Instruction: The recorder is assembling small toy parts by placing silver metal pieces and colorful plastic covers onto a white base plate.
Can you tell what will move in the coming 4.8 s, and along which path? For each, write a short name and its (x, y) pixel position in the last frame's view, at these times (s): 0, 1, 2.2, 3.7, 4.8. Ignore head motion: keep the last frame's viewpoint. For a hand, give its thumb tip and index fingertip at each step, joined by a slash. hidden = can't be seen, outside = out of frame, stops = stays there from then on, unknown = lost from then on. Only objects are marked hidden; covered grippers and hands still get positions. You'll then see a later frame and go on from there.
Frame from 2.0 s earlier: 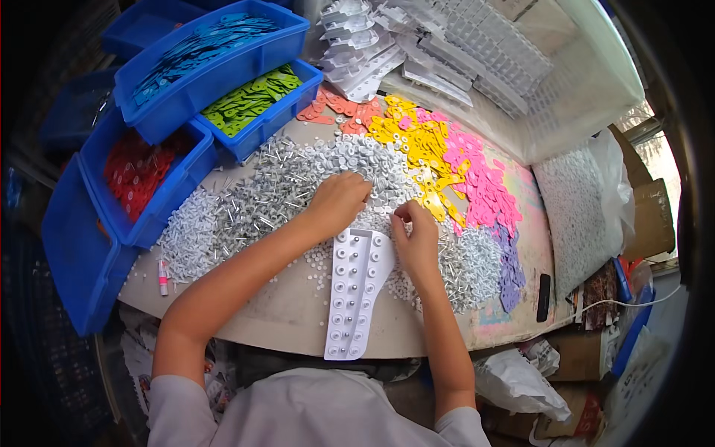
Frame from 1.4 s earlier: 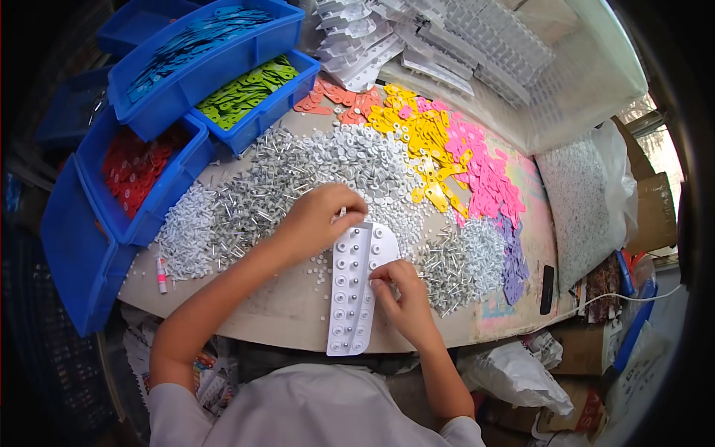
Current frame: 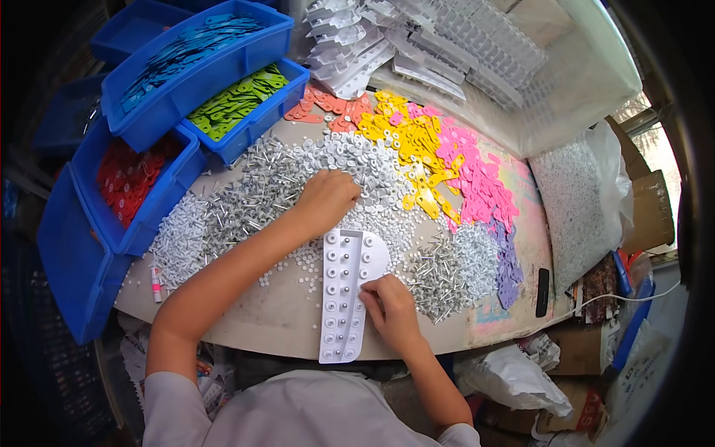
left hand: (352, 204)/(350, 201) (341, 307)/(339, 299) (330, 310)/(332, 304) (332, 318)/(335, 310) (337, 246)/(333, 240)
right hand: (363, 294)/(370, 290) (359, 312)/(361, 304) (361, 308)/(364, 303) (374, 312)/(376, 304) (361, 325)/(362, 321)

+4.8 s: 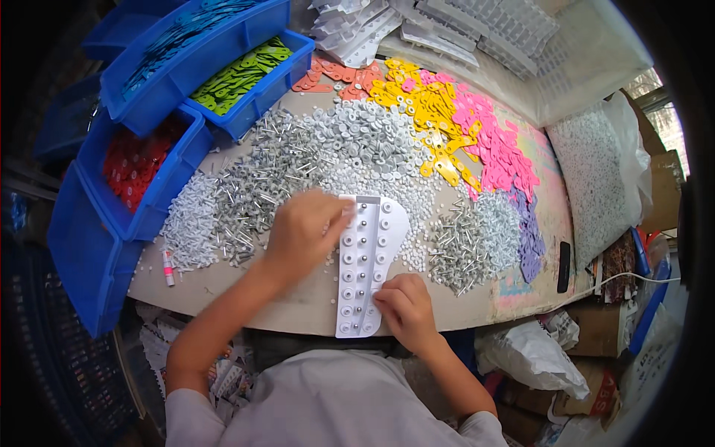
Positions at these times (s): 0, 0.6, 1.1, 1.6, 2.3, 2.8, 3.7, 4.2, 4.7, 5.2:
left hand: (351, 216)/(346, 210) (352, 161)/(353, 161) (326, 271)/(331, 261) (344, 331)/(349, 326) (347, 314)/(344, 307) (361, 179)/(360, 172) (344, 246)/(344, 238) (343, 335)/(346, 328) (347, 329)/(348, 320) (314, 297)/(313, 293)
right hand: (379, 299)/(381, 295) (416, 212)/(416, 205) (380, 180)/(378, 173) (382, 322)/(381, 314) (374, 313)/(374, 305) (388, 299)/(390, 296) (412, 167)/(417, 163) (381, 321)/(381, 315) (370, 325)/(374, 318) (373, 325)/(379, 318)

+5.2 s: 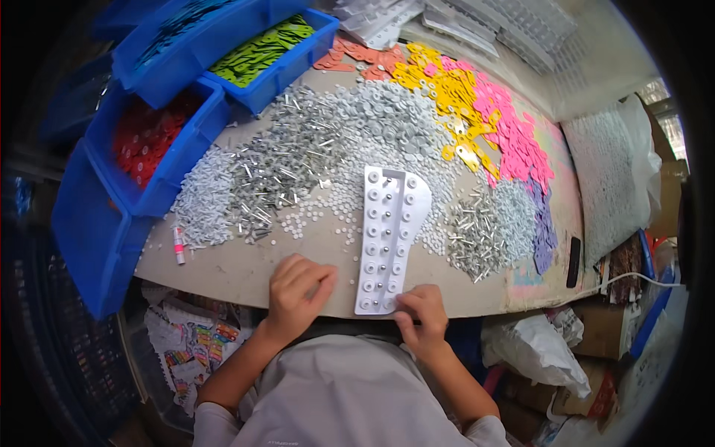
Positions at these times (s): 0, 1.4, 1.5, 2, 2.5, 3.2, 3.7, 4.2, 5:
white base plate: (388, 238) (386, 255) stops
red xylophone bar: hidden hidden hidden (153, 143) (272, 144) (401, 181) (393, 200) stops
orange xylophone bar: hidden hidden hidden hidden (84, 184) (309, 183) (333, 180) (388, 179) (393, 184)
left hand: (334, 278)/(334, 274) (102, 232)/(103, 225) (110, 207)/(110, 205) (138, 192)/(134, 198) (90, 176)/(96, 177) (302, 188)/(304, 182) (325, 184)/(326, 180) (376, 176)/(369, 170) (387, 180)/(388, 158)
right hand: (392, 310)/(399, 302) (189, 151)/(191, 147) (187, 152)/(190, 146) (163, 128)/(154, 132) (261, 138)/(264, 135) (408, 189)/(409, 171) (398, 202)/(401, 196) (389, 200)/(411, 164) (388, 201)/(416, 161)

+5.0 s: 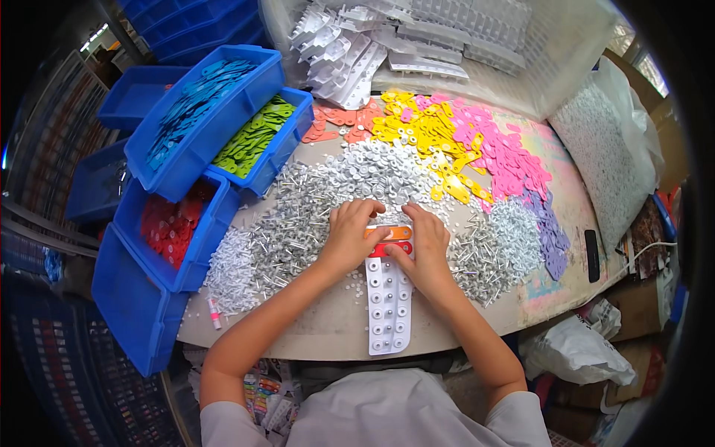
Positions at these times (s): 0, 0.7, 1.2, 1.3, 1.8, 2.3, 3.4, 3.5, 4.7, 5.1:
green xylophone bar: hidden hidden hidden hidden hidden hidden hidden hidden (378, 244) (402, 267)
blue xylophone bar: hidden hidden hidden hidden hidden hidden hidden hidden (172, 125) (265, 206)
left hand: (384, 231)/(380, 211) (181, 151)/(177, 141) (198, 157)/(206, 151) (199, 155)/(203, 152) (189, 148)/(192, 148) (184, 136)/(181, 132) (177, 110)/(181, 114) (175, 109)/(180, 114) (169, 120)/(172, 114) (269, 201)/(274, 195)
right hand: (388, 250)/(405, 208) (369, 238)/(367, 215) (259, 158)/(265, 149) (261, 162)/(265, 155) (261, 164)/(261, 162) (266, 162)/(264, 158) (254, 156)/(257, 156) (254, 156)/(256, 156) (391, 245)/(383, 225) (409, 270)/(410, 261)

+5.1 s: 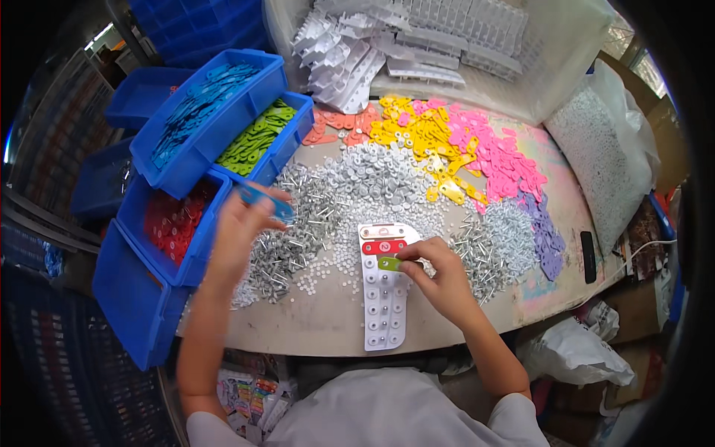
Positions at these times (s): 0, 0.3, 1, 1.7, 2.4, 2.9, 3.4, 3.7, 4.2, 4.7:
green xylophone bar: (397, 264) (382, 280) stops
blue xylophone bar: (266, 202) (349, 262) (387, 263) stops
left hand: (270, 198)/(275, 193) (344, 271)/(350, 269) (378, 264)/(373, 256) (302, 170)/(313, 165) (290, 200)/(303, 200) (309, 179)/(306, 182) (304, 176)/(299, 176) (322, 141)/(318, 135) (335, 142)/(333, 121) (332, 144)/(329, 129)
right hand: (404, 268)/(405, 259) (385, 279)/(388, 273) (384, 280)/(405, 245) (390, 283)/(402, 258) (427, 291)/(428, 288) stops

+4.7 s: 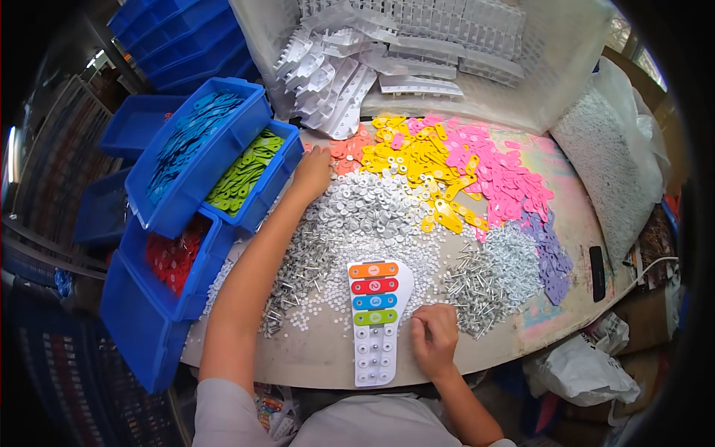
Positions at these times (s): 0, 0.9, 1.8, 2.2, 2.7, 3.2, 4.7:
salmon xylophone bar: hidden hidden (325, 182) (308, 186) (332, 321) (362, 329) (375, 328)
yellow xylophone bar: hidden (469, 220) (449, 219) (449, 217) (423, 312) (374, 347) (376, 344)
left hand: (326, 169)/(322, 153) (327, 171)/(319, 161) (327, 184)/(321, 182) (309, 185)/(305, 187) (337, 312)/(337, 321) (344, 328)/(342, 330) (327, 332)/(330, 328)
right hand: (418, 319)/(418, 319) (418, 315)/(417, 317) (452, 226)/(456, 215) (456, 220)/(459, 217) (431, 318)/(426, 311) (382, 346)/(388, 341) (491, 206)/(500, 208)

